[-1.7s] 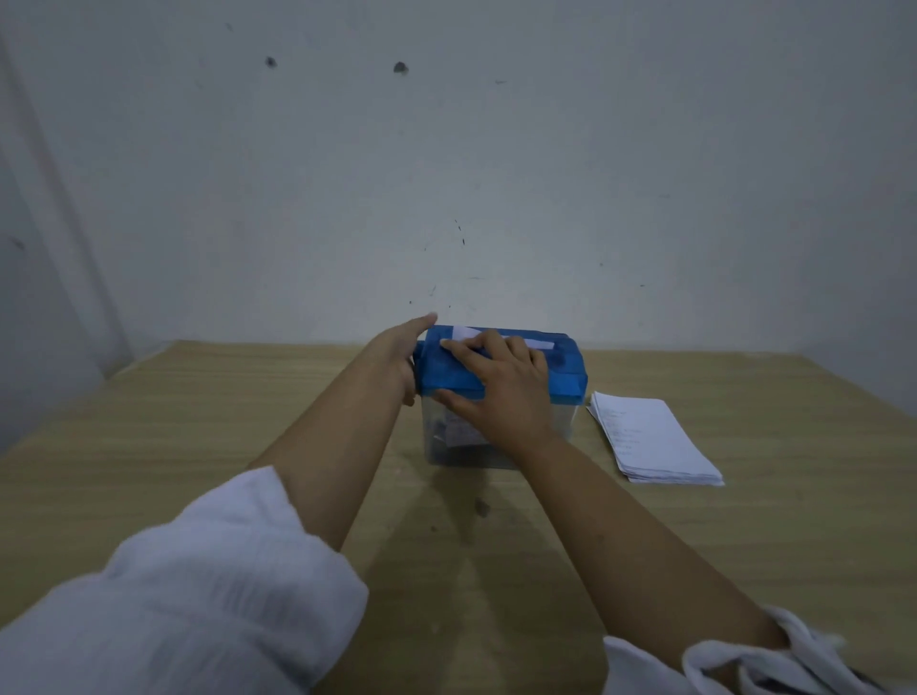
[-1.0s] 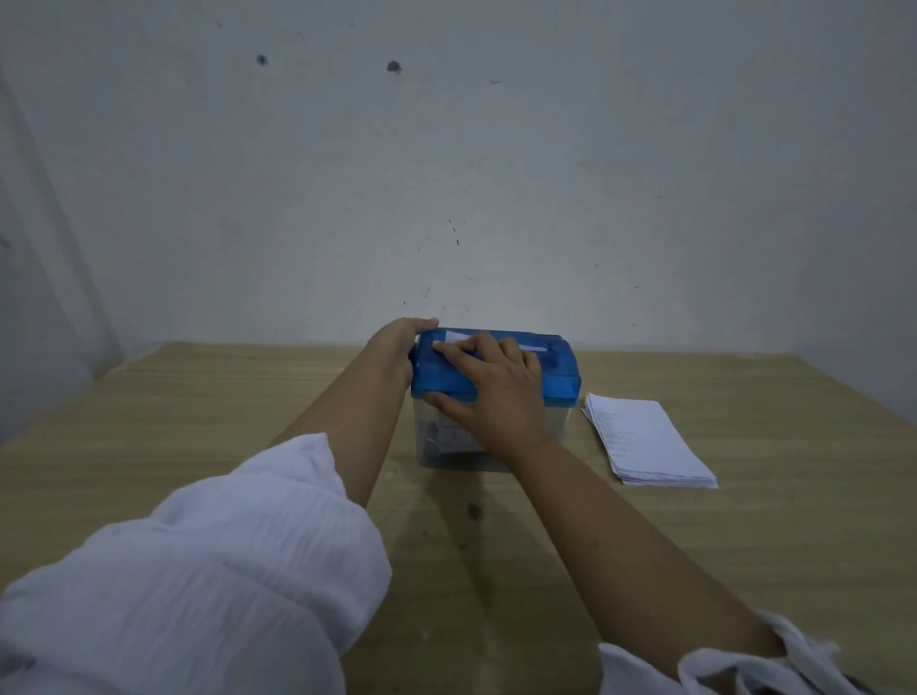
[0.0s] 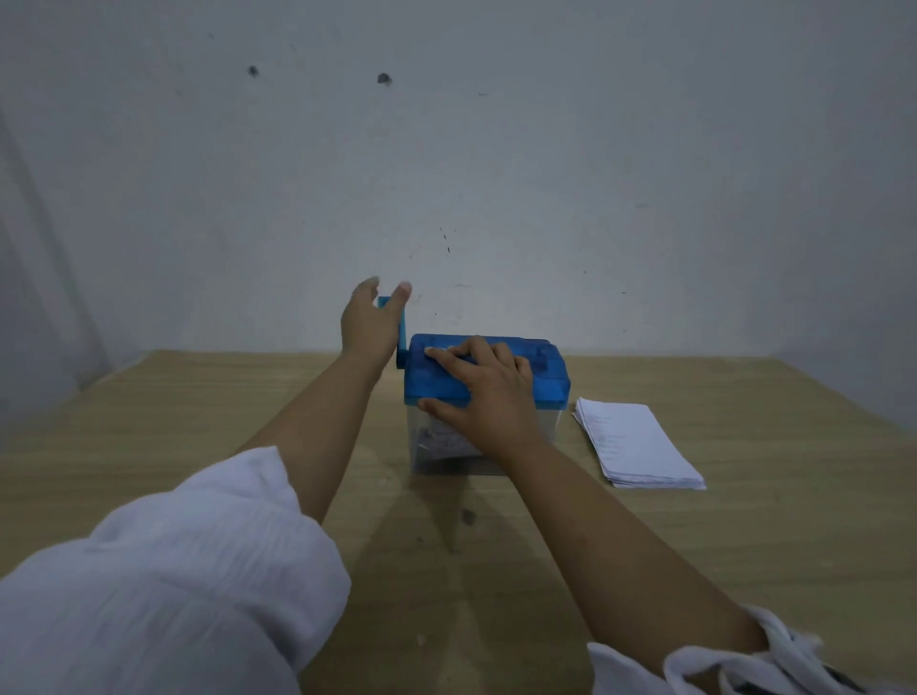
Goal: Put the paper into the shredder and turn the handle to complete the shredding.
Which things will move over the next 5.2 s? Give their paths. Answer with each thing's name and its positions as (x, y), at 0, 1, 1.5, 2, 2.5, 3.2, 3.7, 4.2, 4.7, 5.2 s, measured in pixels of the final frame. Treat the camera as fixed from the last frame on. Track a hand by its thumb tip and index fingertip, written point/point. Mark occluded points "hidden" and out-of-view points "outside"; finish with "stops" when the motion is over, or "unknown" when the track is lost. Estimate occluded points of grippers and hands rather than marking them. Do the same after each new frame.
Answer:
blue shredder crank handle: (400, 322) (397, 396) (394, 411) stops
white paper sheet with handwriting: (638, 443) (638, 443) (638, 443) (638, 443) (661, 436) (678, 429) (684, 361) (520, 314) (487, 287) (481, 288)
left hand: (404, 282)/(387, 283) (386, 419)/(378, 402) (483, 376)/(485, 378) (628, 478)/(620, 440) (638, 493)/(620, 452) (641, 494)/(615, 444) (625, 387)/(607, 354) (461, 323)/(474, 315) (447, 317)/(459, 309) (438, 337)/(452, 325)
right hand: (419, 394)/(429, 341) (435, 392)/(436, 336) (597, 390)/(580, 374) (651, 444)/(658, 432) (672, 441)/(674, 428) (688, 431)/(684, 433) (684, 374)/(690, 357) (541, 321)/(524, 308) (520, 325)/(517, 316) (517, 325)/(522, 318)

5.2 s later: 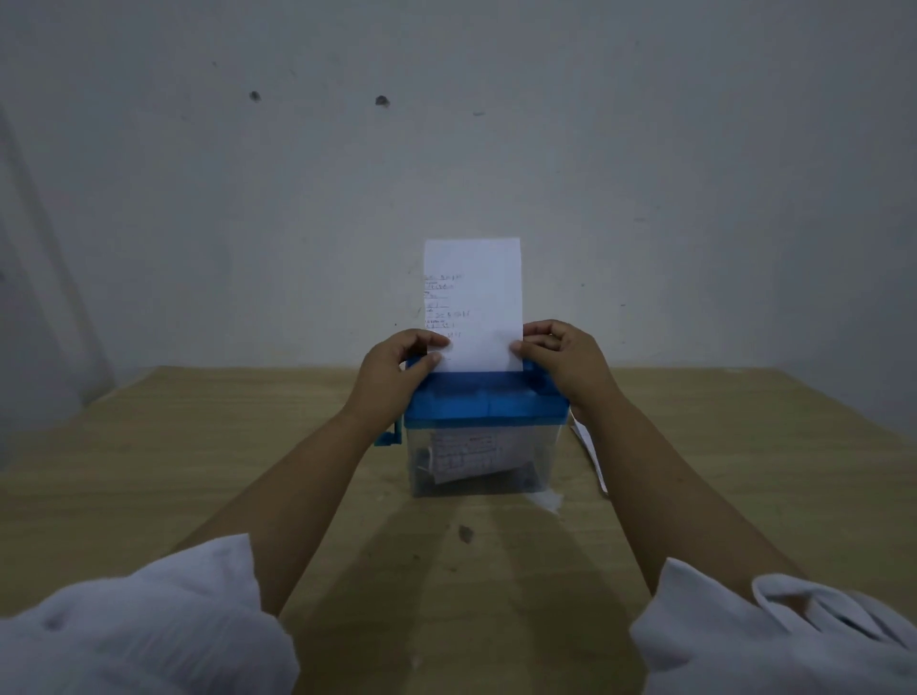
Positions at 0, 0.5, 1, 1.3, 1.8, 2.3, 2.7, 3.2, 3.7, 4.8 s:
blue shredder crank handle: (391, 434) (391, 434) (391, 434) (399, 419) (397, 396) (397, 383) (395, 358) (395, 332) (397, 333) (400, 413)
white paper sheet with handwriting: (474, 307) (473, 324) (475, 338) stops
left hand: (436, 352)/(449, 340) (467, 377)/(468, 345) (397, 317)/(401, 327) (415, 383)/(415, 418) (431, 362)/(410, 397) (432, 363)/(428, 375) (432, 361)/(427, 362) (425, 356)/(411, 323) (411, 315)/(388, 278) (393, 446)/(386, 432)
right hand: (514, 340)/(519, 333) (513, 344)/(519, 333) (443, 407)/(459, 356) (441, 409)/(457, 353) (442, 408)/(453, 356) (442, 410)/(455, 356) (442, 406)/(457, 354) (440, 405)/(456, 348) (440, 408)/(446, 355) (419, 417)/(440, 363)

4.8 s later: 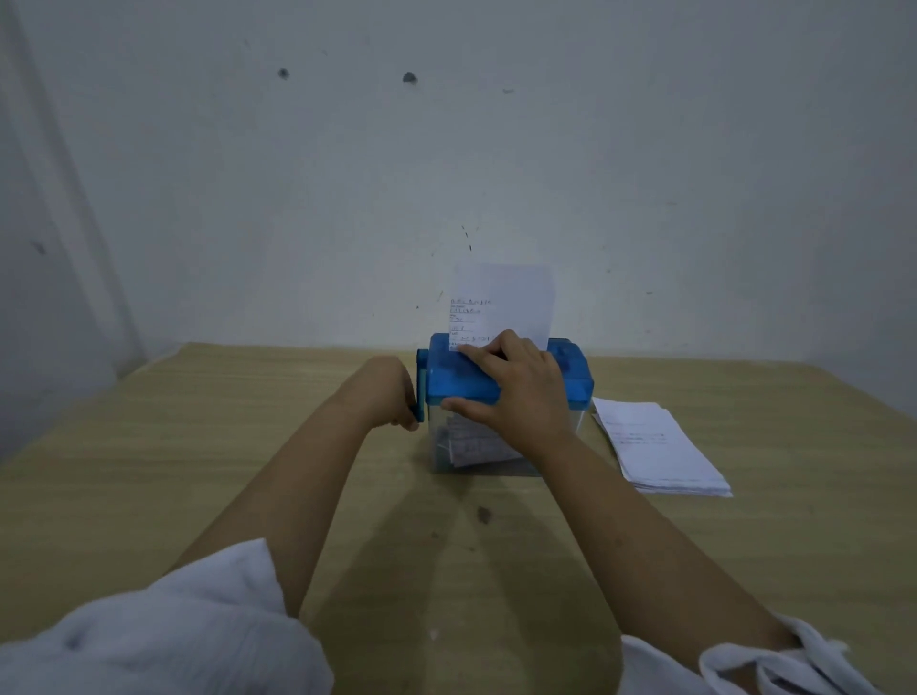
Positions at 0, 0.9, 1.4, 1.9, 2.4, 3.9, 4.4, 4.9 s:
blue shredder crank handle: (421, 394) (422, 379) (421, 361) (423, 353) (415, 314) (421, 390) (422, 371) (422, 355)
left hand: (414, 426)/(407, 412) (428, 323)/(442, 373) (446, 335)/(446, 355) (444, 334)/(445, 337) (441, 334)/(429, 316) (420, 403)/(417, 410) (430, 322)/(424, 368) (447, 331)/(444, 349)

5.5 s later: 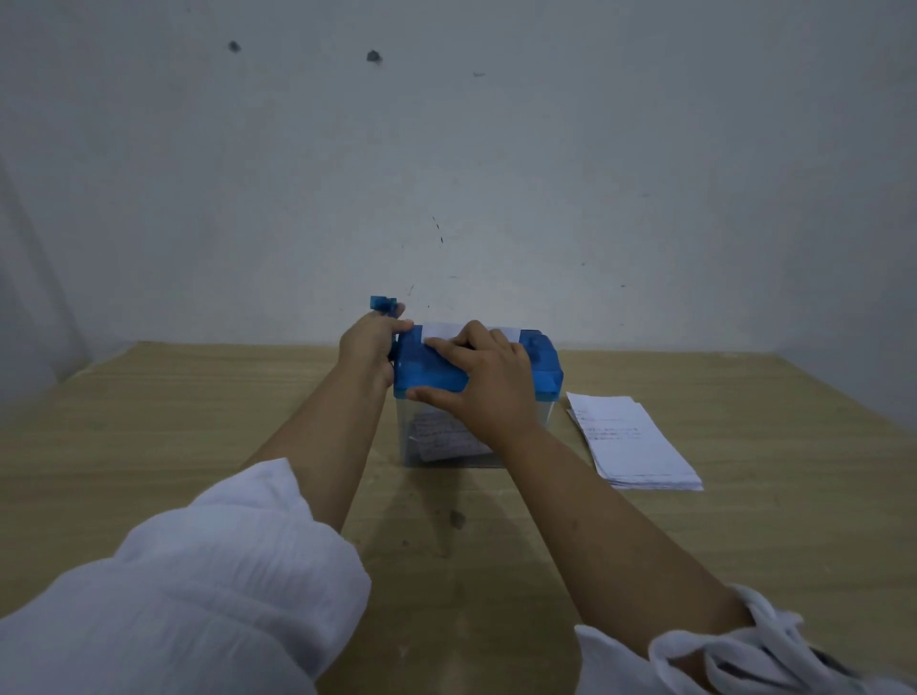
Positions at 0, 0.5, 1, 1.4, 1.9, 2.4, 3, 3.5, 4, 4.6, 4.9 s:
blue shredder crank handle: (387, 310) (385, 302) (390, 324) (395, 351) (388, 387) (388, 369) (388, 337) (388, 309) stops
left hand: (411, 323)/(409, 306) (411, 318)/(392, 300) (370, 293)/(368, 306) (364, 345)/(364, 337) (380, 415)/(373, 396) (384, 383)/(379, 377) (425, 323)/(425, 346) (414, 324)/(412, 324) (419, 351)/(402, 315) (618, 473)/(608, 419) (628, 495)/(616, 451)
right hand: (407, 385)/(428, 332) (408, 385)/(428, 332) (408, 382)/(427, 329) (409, 381)/(428, 328) (407, 384)/(426, 328) (408, 383)/(427, 330) (410, 383)/(429, 330) (408, 384)/(429, 331) (464, 368)/(473, 327) (649, 448)/(647, 431) (644, 445)/(665, 451)

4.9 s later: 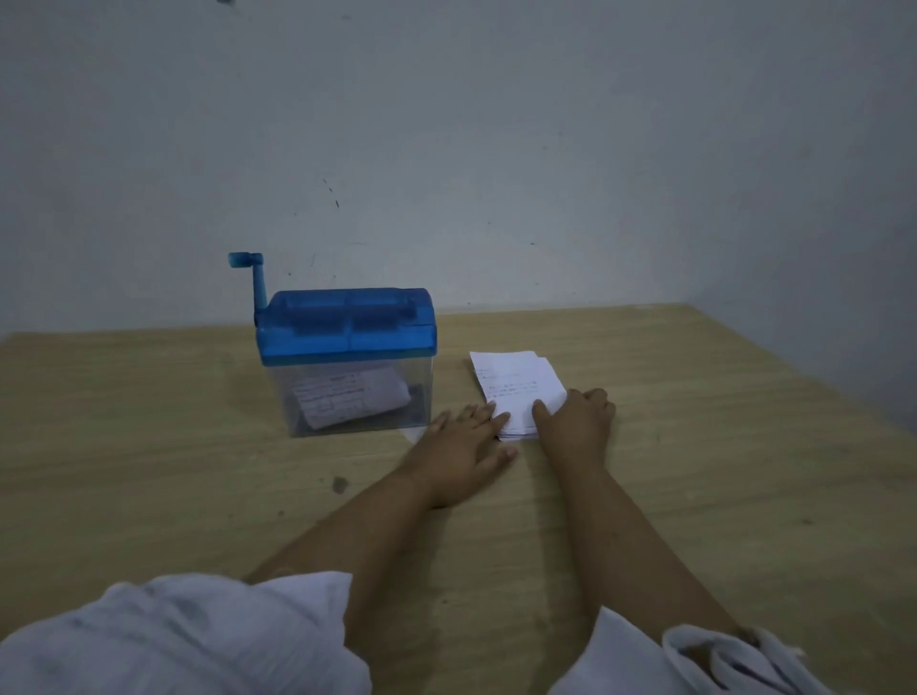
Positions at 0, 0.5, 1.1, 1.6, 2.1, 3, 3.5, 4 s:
blue shredder crank handle: (256, 275) (256, 275) (256, 275) (256, 275) (256, 275) (256, 275) (256, 275) (266, 297)
white paper sheet with handwriting: (520, 391) (524, 389) (535, 358) (386, 255) (245, 193) (244, 238) (195, 246) (96, 280)
left hand: (514, 445)/(509, 405) (514, 446)/(509, 407) (507, 420)/(494, 357) (364, 303)/(354, 279) (299, 258)/(308, 245) (313, 292)/(323, 284) (320, 301)/(311, 269) (283, 356)/(257, 242)
right hand: (540, 397)/(563, 401) (568, 398)/(573, 389) (585, 373)/(586, 368) (472, 295)/(464, 280) (379, 254)/(369, 236) (391, 287)/(390, 292) (356, 305)/(360, 273) (293, 370)/(336, 311)

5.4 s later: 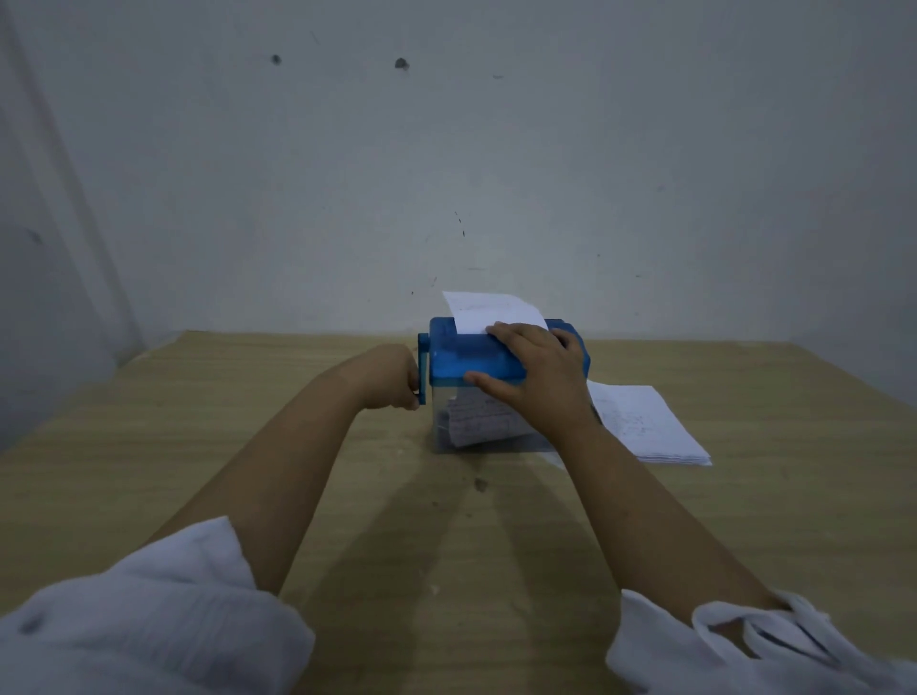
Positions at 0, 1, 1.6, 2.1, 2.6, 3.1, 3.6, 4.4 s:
blue shredder crank handle: (423, 377) (423, 363) (422, 343) (416, 303) (419, 316) (419, 370) (422, 368) (427, 343)
left hand: (415, 402)/(412, 398) (435, 304)/(412, 365) (454, 319)/(439, 352) (447, 317)/(430, 293) (420, 279)/(427, 295) (419, 379)/(402, 384) (423, 381)/(419, 383) (448, 312)/(450, 328)
right hand: (469, 370)/(489, 329) (455, 377)/(471, 329) (452, 377)/(472, 331) (452, 362)/(471, 326) stops

